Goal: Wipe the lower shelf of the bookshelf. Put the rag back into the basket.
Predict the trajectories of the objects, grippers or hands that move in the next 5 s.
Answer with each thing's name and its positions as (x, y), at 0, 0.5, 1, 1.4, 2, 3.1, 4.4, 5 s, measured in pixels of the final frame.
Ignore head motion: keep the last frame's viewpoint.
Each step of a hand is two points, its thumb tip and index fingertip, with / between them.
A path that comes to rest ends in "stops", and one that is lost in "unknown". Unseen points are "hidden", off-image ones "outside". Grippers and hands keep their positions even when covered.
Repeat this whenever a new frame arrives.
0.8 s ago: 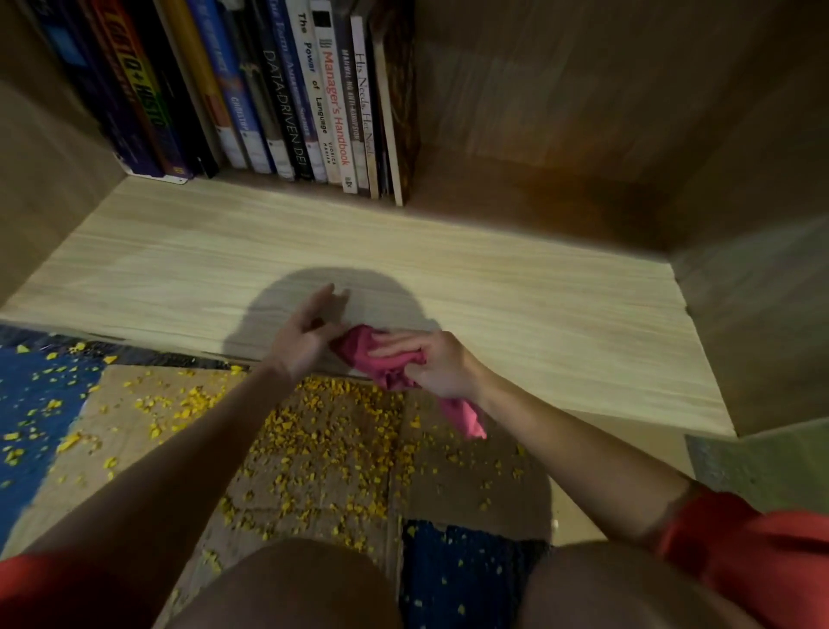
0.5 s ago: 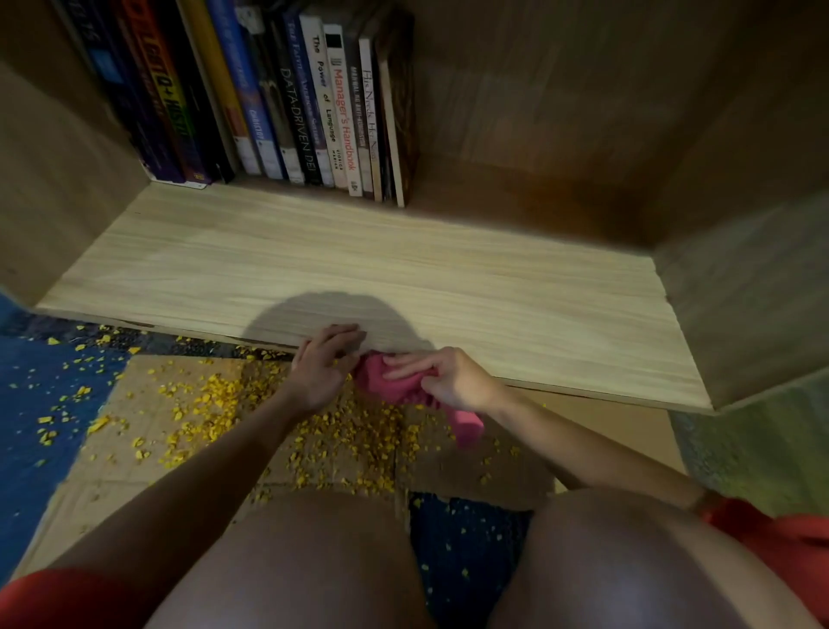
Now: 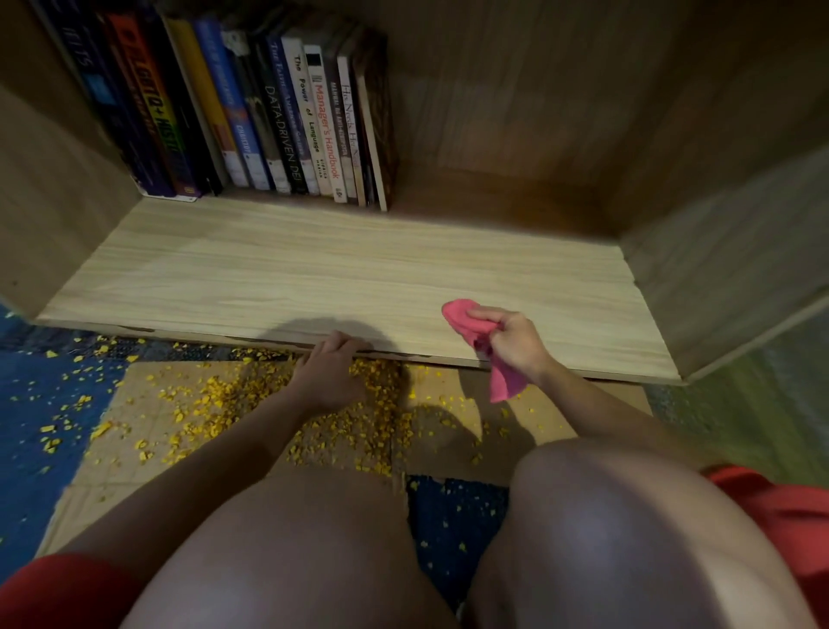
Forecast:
pink rag: (479, 335) (470, 331) (426, 389) (435, 360) (436, 346) (435, 205) hidden hidden
left hand: (367, 374)/(369, 335) (365, 377)/(373, 336) (359, 377)/(373, 335) (412, 371)/(401, 339) (397, 320)/(410, 303) (391, 222)/(387, 230) unknown
right hand: (495, 335)/(469, 313) (492, 328)/(469, 303) (450, 379)/(416, 366) (446, 357)/(435, 330) (430, 360)/(432, 342) (486, 242)/(486, 202) unknown

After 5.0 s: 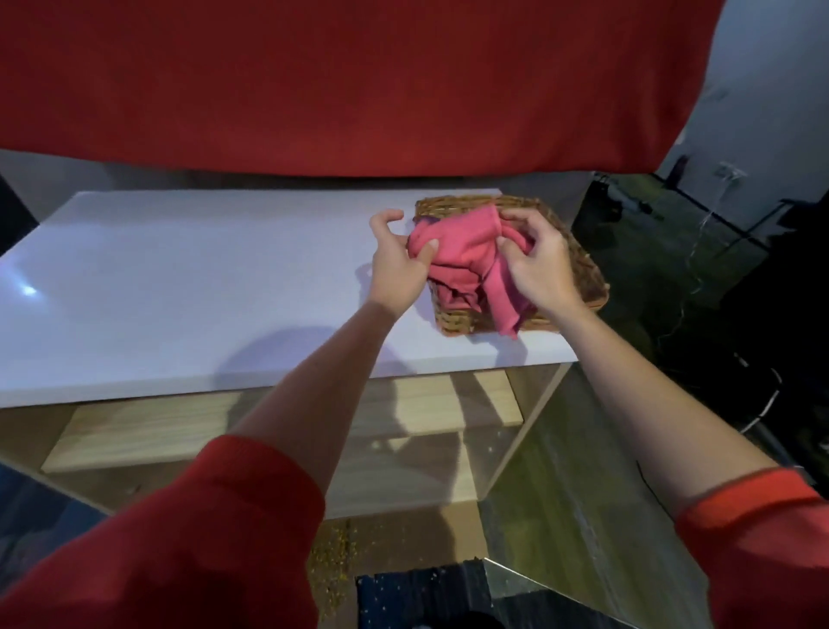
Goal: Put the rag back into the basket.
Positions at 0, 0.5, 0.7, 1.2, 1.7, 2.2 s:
pink rag: (469, 262) (500, 255) (503, 263) (508, 272) (510, 269) (514, 263)
left hand: (430, 248)/(406, 222) (463, 243)/(469, 235) (469, 249)/(469, 234) (473, 269)/(486, 273) (488, 283)/(492, 280) (464, 277)/(462, 259)
right hand: (501, 240)/(497, 219) (521, 244)/(508, 246) (521, 255)/(508, 252) (522, 283)/(512, 273) (518, 284)/(511, 282) (493, 278)/(490, 289)

